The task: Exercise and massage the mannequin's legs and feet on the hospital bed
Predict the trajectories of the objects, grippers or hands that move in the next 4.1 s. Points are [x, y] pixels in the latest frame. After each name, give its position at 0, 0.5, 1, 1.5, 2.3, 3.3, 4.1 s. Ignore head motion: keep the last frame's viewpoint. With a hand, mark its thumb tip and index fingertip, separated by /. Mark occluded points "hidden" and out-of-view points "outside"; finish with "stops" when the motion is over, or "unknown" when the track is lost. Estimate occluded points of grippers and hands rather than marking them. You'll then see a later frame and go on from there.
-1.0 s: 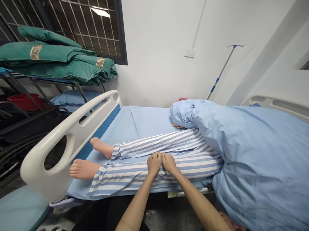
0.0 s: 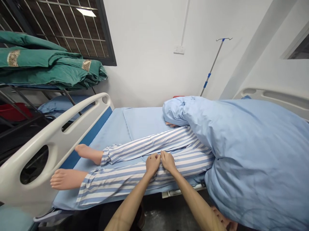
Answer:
left hand: [158, 155]/[159, 161] [163, 153]/[165, 160] [171, 149]/[172, 155] [177, 148]/[177, 154] [185, 147]/[188, 152] [191, 148]/[193, 153] [110, 166]/[110, 171]
right hand: [162, 152]/[161, 158] [165, 150]/[164, 156] [174, 146]/[173, 154] [181, 147]/[181, 154] [190, 144]/[186, 151] [198, 144]/[196, 149] [198, 145]/[199, 151]

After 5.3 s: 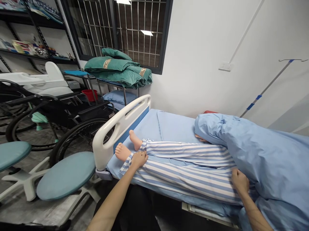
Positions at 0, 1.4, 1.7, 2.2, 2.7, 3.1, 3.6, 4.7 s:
right hand: [234, 170]/[229, 176] [153, 154]/[154, 156] [152, 157]/[152, 159] stops

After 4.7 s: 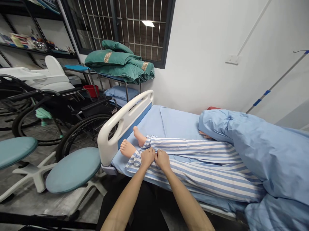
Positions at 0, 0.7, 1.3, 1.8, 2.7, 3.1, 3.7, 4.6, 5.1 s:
mannequin leg in striped pajamas: [178, 146] [178, 146] [178, 146] [178, 146] [188, 132] [209, 124] [181, 146] [192, 131] [190, 134]
left hand: [153, 150]/[152, 151] [153, 151]/[152, 152] [153, 150]/[152, 152] [153, 153]/[152, 155] [153, 150]/[152, 152] [153, 150]/[152, 152] [154, 151]/[150, 151] [154, 151]/[150, 141] [155, 151]/[151, 141]
right hand: [157, 154]/[157, 154] [157, 154]/[157, 154] [157, 152]/[156, 155] [147, 145]/[146, 138] [159, 121]/[160, 111] [190, 97]/[189, 86] [148, 142]/[148, 134] [167, 113]/[168, 106] unknown

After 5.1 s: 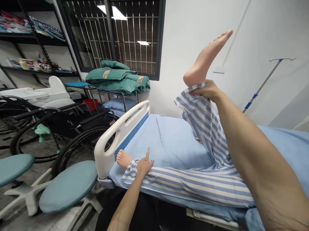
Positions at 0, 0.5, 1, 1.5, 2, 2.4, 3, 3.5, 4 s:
mannequin leg in striped pajamas: [182, 140] [181, 143] [178, 154] [182, 141] [188, 133] [194, 125] [177, 148] [177, 153] [177, 152]
left hand: [151, 160]/[147, 149] [152, 161]/[147, 152] [152, 159]/[148, 160] [151, 160]/[146, 151] [151, 160]/[147, 149] [150, 160]/[147, 150] [149, 161]/[145, 154] [149, 161]/[149, 160] [149, 160]/[148, 160]

